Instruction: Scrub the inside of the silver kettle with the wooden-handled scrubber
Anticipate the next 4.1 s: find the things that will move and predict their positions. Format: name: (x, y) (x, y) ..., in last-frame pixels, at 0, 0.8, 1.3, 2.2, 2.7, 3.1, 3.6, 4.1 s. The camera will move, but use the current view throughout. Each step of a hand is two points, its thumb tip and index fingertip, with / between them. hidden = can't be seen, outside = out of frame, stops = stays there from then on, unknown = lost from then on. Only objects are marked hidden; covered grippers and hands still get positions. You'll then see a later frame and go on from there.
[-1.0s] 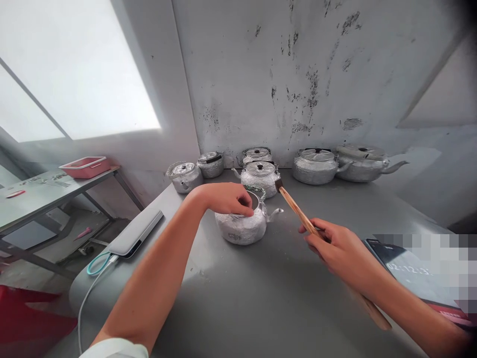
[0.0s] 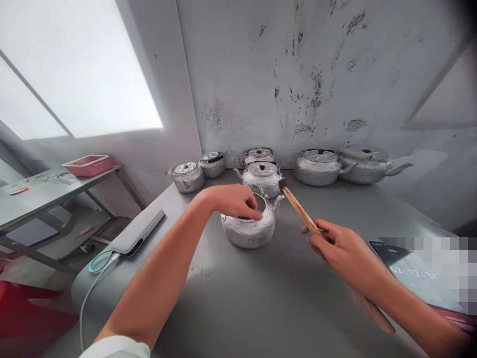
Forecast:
lidless silver kettle with wrapped handle: (248, 223) (248, 223) (248, 220) (257, 220) (240, 217) (243, 218) (239, 220) (245, 221)
wooden-handled scrubber: (325, 244) (325, 244) (323, 246) (309, 268) (297, 263) (283, 268) (278, 270) (284, 275)
left hand: (262, 219)/(246, 221) (265, 222)/(251, 223) (240, 199)/(235, 188) (277, 225)/(279, 199) (265, 218)/(265, 198) (270, 216)/(262, 196) (261, 216)/(255, 194) (269, 224)/(269, 206)
right hand: (307, 235)/(303, 237) (307, 235)/(303, 236) (303, 239)/(299, 241) (291, 261)/(300, 278) (277, 256)/(272, 259) (275, 266)/(265, 270) (269, 266)/(259, 263) (272, 254)/(264, 269)

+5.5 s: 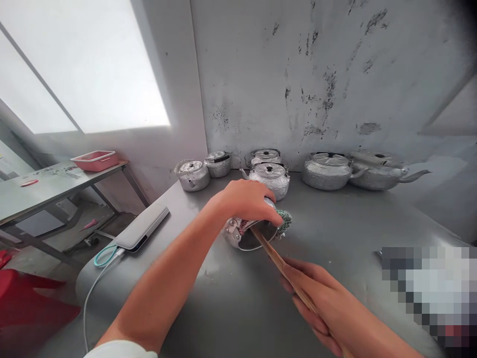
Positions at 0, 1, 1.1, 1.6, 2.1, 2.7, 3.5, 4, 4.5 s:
wooden-handled scrubber: (288, 275) (291, 270) (292, 268) (291, 269) (295, 269) (296, 265) (314, 271) (313, 276) (312, 282)
left hand: (279, 223)/(276, 205) (279, 222)/(277, 201) (278, 221)/(279, 199) (288, 215)/(280, 199) (290, 213)/(280, 200) (290, 212)/(281, 200) (279, 217)/(268, 200) (281, 221)/(276, 208) (281, 220)/(276, 209)
right hand: (285, 261)/(279, 276) (280, 261)/(274, 268) (282, 259)/(277, 263) (290, 264)/(287, 270) (290, 254)/(290, 283) (283, 253)/(296, 283) (342, 293)/(325, 285) unknown

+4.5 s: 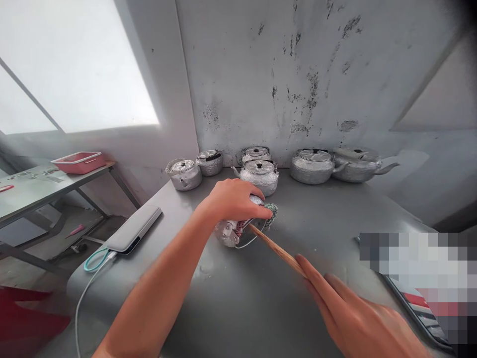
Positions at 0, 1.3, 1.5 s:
right hand: (342, 302)/(299, 266) (334, 294)/(298, 259) (321, 287)/(296, 259)

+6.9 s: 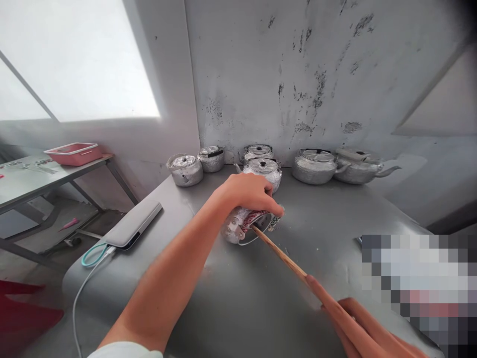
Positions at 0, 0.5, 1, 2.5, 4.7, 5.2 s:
wooden-handled scrubber: hidden hidden (307, 272) (271, 258) hidden hidden

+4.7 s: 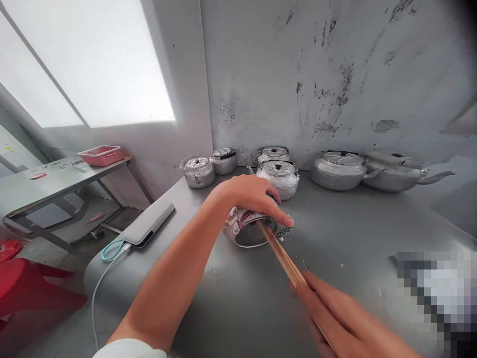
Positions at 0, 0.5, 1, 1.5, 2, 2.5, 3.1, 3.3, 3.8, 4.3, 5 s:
lidless silver kettle with wrapped handle: (253, 222) (253, 223) (254, 222) (254, 221) (254, 221) (252, 223) (256, 221) (260, 221) (261, 222) stops
wooden-handled scrubber: hidden hidden (295, 281) (292, 271) (291, 274) (285, 274) (293, 271) (293, 272) (290, 278) (291, 272) (298, 279)
left hand: (294, 227)/(280, 208) (290, 222)/(278, 205) (292, 222)/(279, 205) (292, 220)/(278, 205) (292, 220)/(279, 206) (290, 222)/(278, 206) (292, 231)/(283, 207) (298, 231)/(288, 208) (300, 230)/(291, 209) (302, 233)/(290, 208) (309, 232)/(293, 211)

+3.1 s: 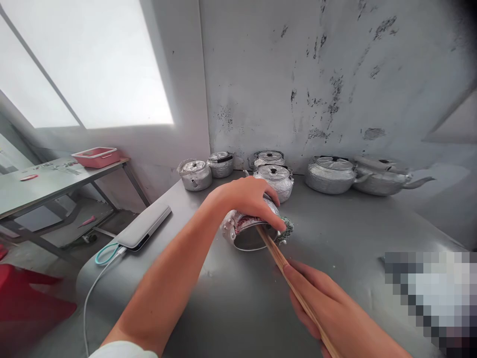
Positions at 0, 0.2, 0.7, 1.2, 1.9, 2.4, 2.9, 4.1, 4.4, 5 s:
wooden-handled scrubber: (286, 271) (287, 273) (283, 278) (285, 273) (291, 280) (287, 284) (287, 278) (286, 274) (283, 279) (286, 276)
left hand: (285, 232)/(277, 209) (291, 233)/(282, 211) (293, 232)/(284, 211) (295, 234)/(284, 211) (301, 234)/(287, 214) (302, 234)/(287, 213) (302, 235)/(288, 213) (301, 229)/(286, 212) stops
right hand: (284, 260)/(278, 282) (283, 261)/(277, 286) (281, 270)/(282, 306) (278, 261)/(277, 283) (291, 293)/(303, 320) (281, 290)/(295, 322) (282, 276)/(287, 307) (281, 265)/(280, 285) (279, 266)/(278, 286) (280, 259)/(278, 283)

